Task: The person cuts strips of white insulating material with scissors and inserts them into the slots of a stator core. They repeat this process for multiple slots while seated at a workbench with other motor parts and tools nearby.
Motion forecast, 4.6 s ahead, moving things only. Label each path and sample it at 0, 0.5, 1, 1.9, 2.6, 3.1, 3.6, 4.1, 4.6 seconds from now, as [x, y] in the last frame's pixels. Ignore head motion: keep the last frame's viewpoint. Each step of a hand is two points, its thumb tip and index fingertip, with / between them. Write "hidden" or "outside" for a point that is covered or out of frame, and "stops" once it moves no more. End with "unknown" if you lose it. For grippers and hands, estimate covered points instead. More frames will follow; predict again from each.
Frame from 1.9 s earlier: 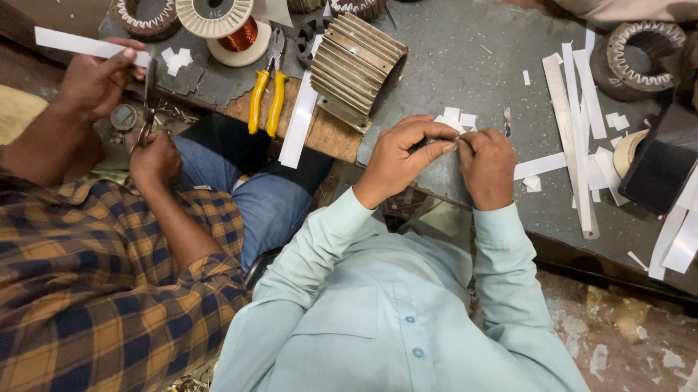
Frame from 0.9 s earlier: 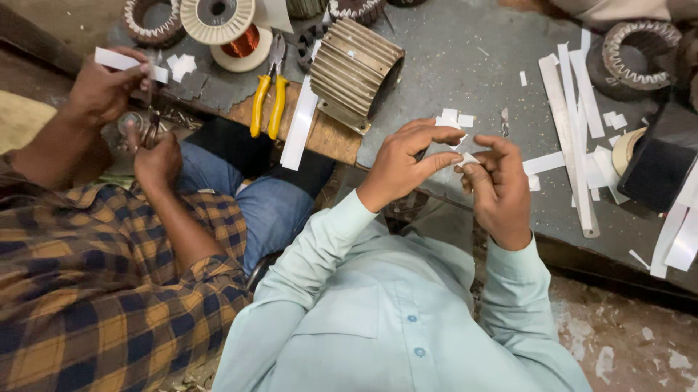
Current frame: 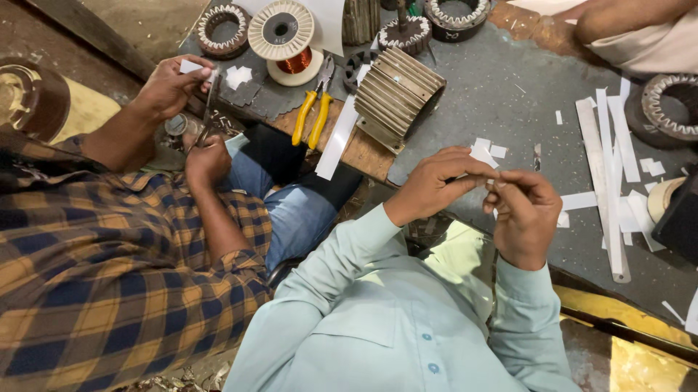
small dark stator core: [443, 178] [437, 176] [426, 181] [425, 177] [432, 174] [447, 168] [440, 171] [433, 174] [427, 177]
small white insulation piece: [491, 181] [457, 192] [432, 201] [429, 200] hidden hidden hidden hidden hidden
small white insulation piece: hidden hidden hidden hidden hidden [488, 162] [483, 176] [466, 169] [432, 183]
left hand: [479, 185]/[490, 173] [455, 184]/[459, 171] [443, 183]/[446, 169] [443, 183]/[445, 168] [455, 185]/[455, 167] [479, 173]/[482, 153] [473, 172]/[479, 167] [456, 172]/[459, 161] [458, 152]/[464, 137]
right hand: [506, 183]/[506, 174] [464, 198]/[463, 193] [440, 207]/[436, 203] [437, 209]/[434, 203] [483, 177]/[490, 169] [492, 171]/[499, 172] [495, 181]/[494, 172] [469, 183]/[468, 178] [445, 185]/[448, 177]

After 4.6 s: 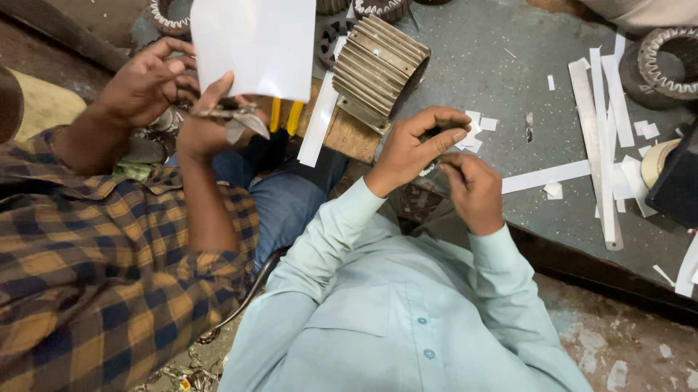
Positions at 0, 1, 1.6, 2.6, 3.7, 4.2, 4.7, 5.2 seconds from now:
small dark stator core: [429, 161] [434, 139] hidden [415, 168] [423, 160] [422, 167] [423, 153] [417, 150]
small white insulation piece: hidden [473, 142] [481, 152] [426, 168] hidden hidden hidden hidden
left hand: [458, 135]/[464, 120] [464, 141]/[468, 124] [471, 151]/[477, 139] [442, 148]/[448, 131] [449, 131]/[455, 115] [445, 133]/[450, 115] [427, 174]/[425, 132] [411, 162]/[402, 121]
right hand: [445, 166]/[448, 158] [476, 147]/[486, 138] [485, 158]/[488, 147] [433, 176]/[435, 170] [434, 187]/[433, 167] [410, 199]/[427, 167] [407, 185]/[426, 159] [687, 248]/[697, 247]

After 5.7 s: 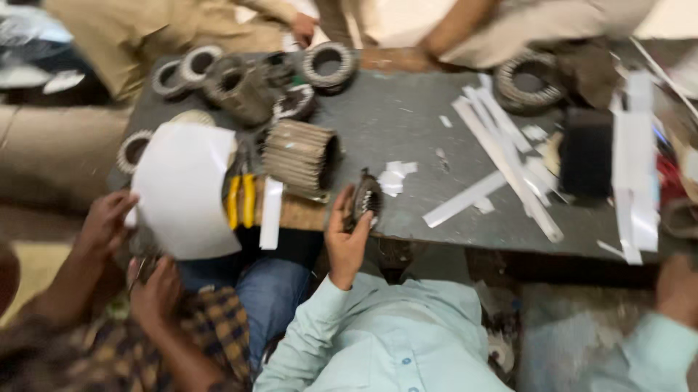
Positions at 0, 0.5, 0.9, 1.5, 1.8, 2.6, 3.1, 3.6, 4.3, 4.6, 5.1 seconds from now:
small dark stator core: [366, 201] [365, 194] [355, 196] [329, 204] [331, 206] [320, 202] [314, 205] [313, 197] [309, 204] [311, 204] [318, 221]
green-handled screwdriver: hidden hidden [386, 260] [357, 255] [344, 254] [331, 236] [332, 249] [333, 230] [335, 240] [339, 243] [456, 171]
left hand: [369, 214]/[349, 186] [364, 201]/[345, 175] [358, 212]/[346, 186] [317, 221]/[313, 196] [321, 224]/[318, 203] [309, 223]/[302, 201] [311, 218]/[299, 195] [309, 206]/[298, 188] [312, 212]/[296, 193] [313, 212]/[296, 194] [320, 231]/[313, 204]

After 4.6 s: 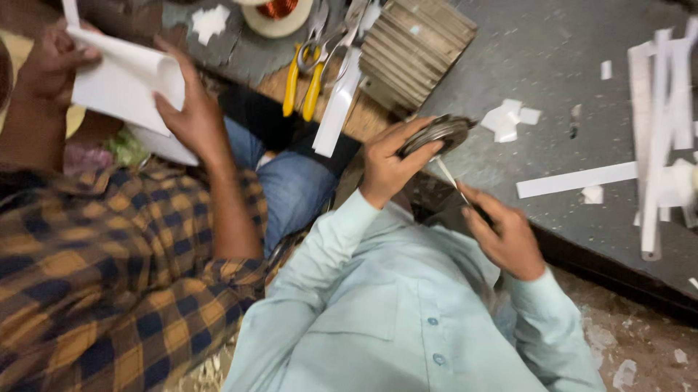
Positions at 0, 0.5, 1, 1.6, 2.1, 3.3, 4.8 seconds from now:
small dark stator core: [438, 136] [448, 161] [483, 167] [494, 138] [488, 161] [456, 173] [487, 180]
green-handled screwdriver: [461, 193] [645, 166] stops
small white insulation piece: hidden hidden [536, 154] [531, 160] [533, 166] [470, 187] hidden
left hand: [435, 144]/[427, 118] [446, 173]/[451, 140] [491, 183]/[500, 144] [499, 157]/[514, 125] [513, 176]/[518, 155] [484, 167]/[485, 122] [521, 189]/[533, 148]
right hand: [473, 211]/[473, 185] [541, 158]/[553, 152] [542, 151]/[551, 153] [540, 167]/[543, 153] [547, 183]/[550, 163] [486, 197]/[486, 192] [532, 142]/[544, 127]

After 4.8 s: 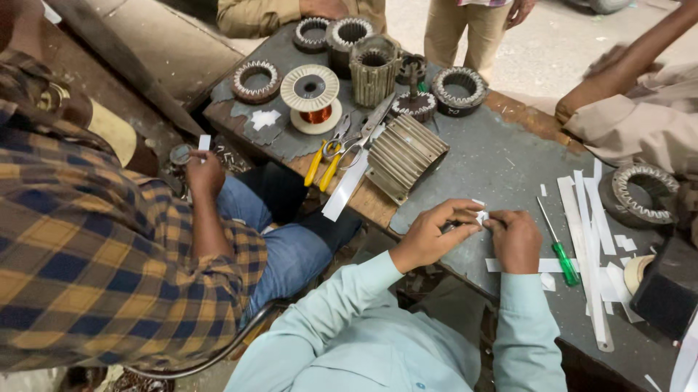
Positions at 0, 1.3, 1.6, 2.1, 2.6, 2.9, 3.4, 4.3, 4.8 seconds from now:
small dark stator core: [454, 224] [467, 218] [446, 212] [448, 218] [447, 221] [446, 221] [450, 215] [454, 224] [449, 216]
small white insulation piece: [482, 218] [487, 222] [477, 222] [449, 239] [444, 241] hidden hidden hidden hidden
left hand: [474, 231]/[479, 207] [482, 228]/[491, 214] [474, 219]/[476, 210] [465, 215]/[471, 201] [461, 212]/[467, 204] [464, 217]/[468, 208] [466, 223]/[469, 213] [473, 227]/[481, 217] [476, 217]/[480, 211]
right hand: [484, 215]/[490, 207] [502, 224]/[498, 213] [480, 231]/[478, 217] [452, 247]/[452, 241] [453, 243]/[458, 241] [450, 247]/[451, 242] [468, 235]/[472, 229] [490, 235]/[489, 226] [481, 236]/[481, 223]

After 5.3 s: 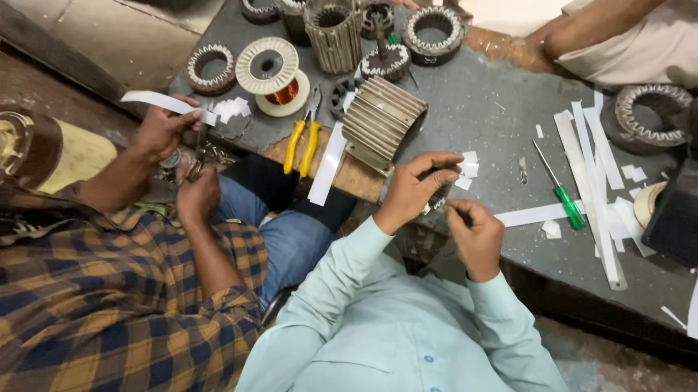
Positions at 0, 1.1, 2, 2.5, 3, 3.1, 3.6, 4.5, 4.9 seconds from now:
small dark stator core: [438, 191] [441, 195] [447, 199] [444, 202] [442, 206] [433, 222] [431, 224] [432, 198] [440, 187]
small white insulation piece: hidden hidden [490, 188] [486, 203] [460, 218] [439, 229] hidden hidden hidden
left hand: [458, 170]/[463, 153] [464, 191]/[466, 174] [472, 200]/[474, 176] [473, 211]/[481, 201] [455, 216]/[457, 204] [442, 212]/[445, 201] [434, 215]/[434, 209] [431, 192]/[433, 186] [453, 180]/[459, 169]
right hand: [449, 209]/[450, 204] [475, 190]/[479, 183] [494, 191]/[499, 180] [495, 209]/[493, 201] [465, 228]/[464, 221] [451, 235]/[449, 229] [442, 235]/[443, 229] [437, 217]/[437, 210] [463, 179]/[482, 171]

